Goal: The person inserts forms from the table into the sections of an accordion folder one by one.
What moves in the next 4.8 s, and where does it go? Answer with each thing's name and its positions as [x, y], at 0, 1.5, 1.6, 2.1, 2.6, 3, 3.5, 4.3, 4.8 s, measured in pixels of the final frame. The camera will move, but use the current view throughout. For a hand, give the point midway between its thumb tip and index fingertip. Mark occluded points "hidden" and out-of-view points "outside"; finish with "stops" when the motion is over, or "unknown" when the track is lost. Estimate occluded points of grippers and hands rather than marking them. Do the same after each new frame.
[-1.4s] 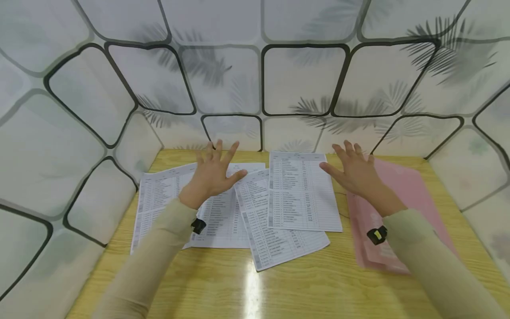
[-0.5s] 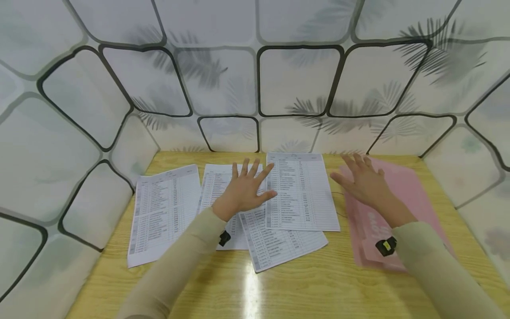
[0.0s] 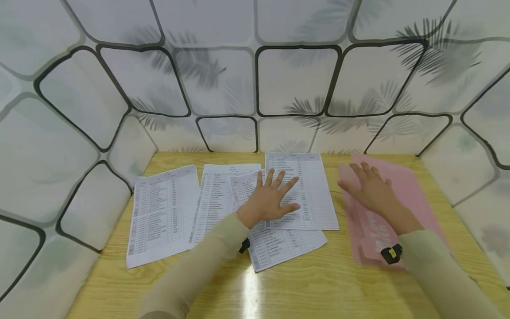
pink translucent accordion folder: [395, 212] [393, 211] [393, 210] [393, 209] [393, 210] [391, 210] [388, 207] [390, 202] [390, 202]
left hand: [298, 190] [351, 224] [352, 225] [352, 226] [353, 227] [352, 226] stops
right hand: [344, 171] [354, 186] [354, 186] [356, 186] [360, 182] [374, 177] [382, 168] [408, 159] [406, 160]

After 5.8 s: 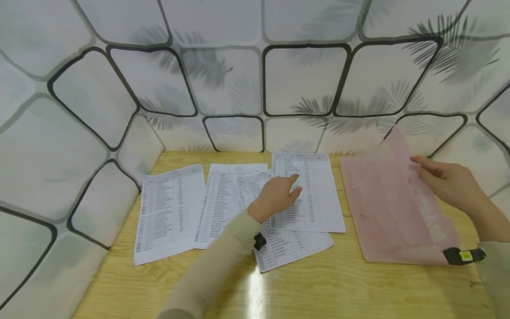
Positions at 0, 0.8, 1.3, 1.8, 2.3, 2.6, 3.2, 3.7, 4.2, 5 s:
printed paper form: [306, 191] [306, 191] [306, 191] [308, 191] [309, 191] [307, 191] [302, 191] [309, 183] [324, 178] [347, 178]
left hand: [300, 182] [267, 178] [269, 186] [273, 189] [273, 190] [272, 189] [274, 183] [280, 176] [292, 170] [313, 168]

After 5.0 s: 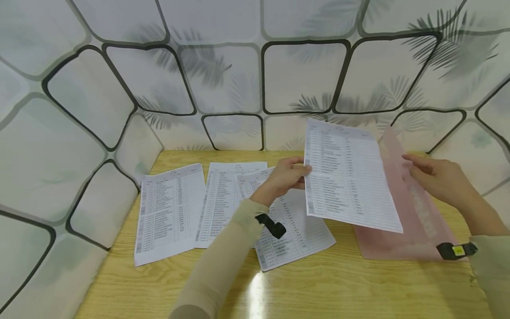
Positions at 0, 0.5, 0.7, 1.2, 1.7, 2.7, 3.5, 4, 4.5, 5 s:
printed paper form: [347, 175] [361, 178] [363, 179] [366, 179] [373, 181] [386, 189] [389, 192] [387, 190] [387, 189] [391, 193]
left hand: [313, 165] [328, 164] [331, 165] [338, 165] [344, 162] [362, 175] [367, 183] [364, 177] [362, 173] [371, 185]

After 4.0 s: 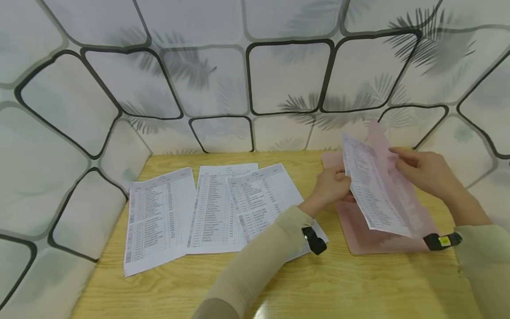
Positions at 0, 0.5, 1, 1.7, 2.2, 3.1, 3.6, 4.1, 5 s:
left hand: [353, 175] [350, 171] [360, 182] [363, 185] [361, 187] [346, 182] [294, 177] [254, 175] [224, 186]

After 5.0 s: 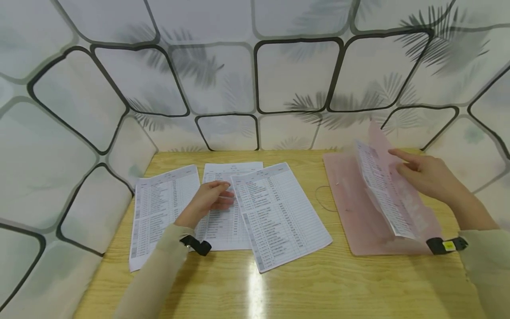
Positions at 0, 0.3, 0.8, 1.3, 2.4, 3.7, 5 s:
printed paper form: [279, 214] [279, 214] [279, 214] [279, 214] [280, 209] [304, 200] [320, 191]
left hand: [229, 184] [232, 187] [236, 190] [239, 190] [243, 182] [264, 171] [280, 162]

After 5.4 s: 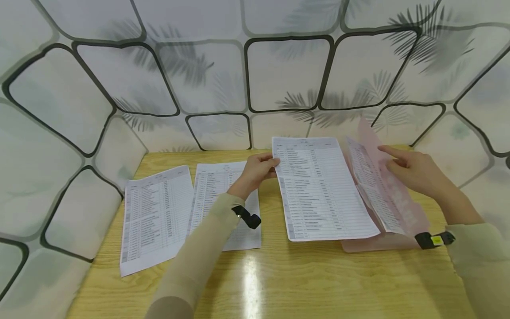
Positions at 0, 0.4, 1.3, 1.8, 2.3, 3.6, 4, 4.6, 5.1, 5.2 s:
printed paper form: [320, 188] [329, 189] [335, 189] [337, 188] [334, 184] [339, 185] [345, 187] [346, 187] stops
left hand: [280, 158] [287, 158] [294, 157] [297, 156] [295, 154] [304, 154] [311, 157] [316, 163] [317, 166] [319, 166]

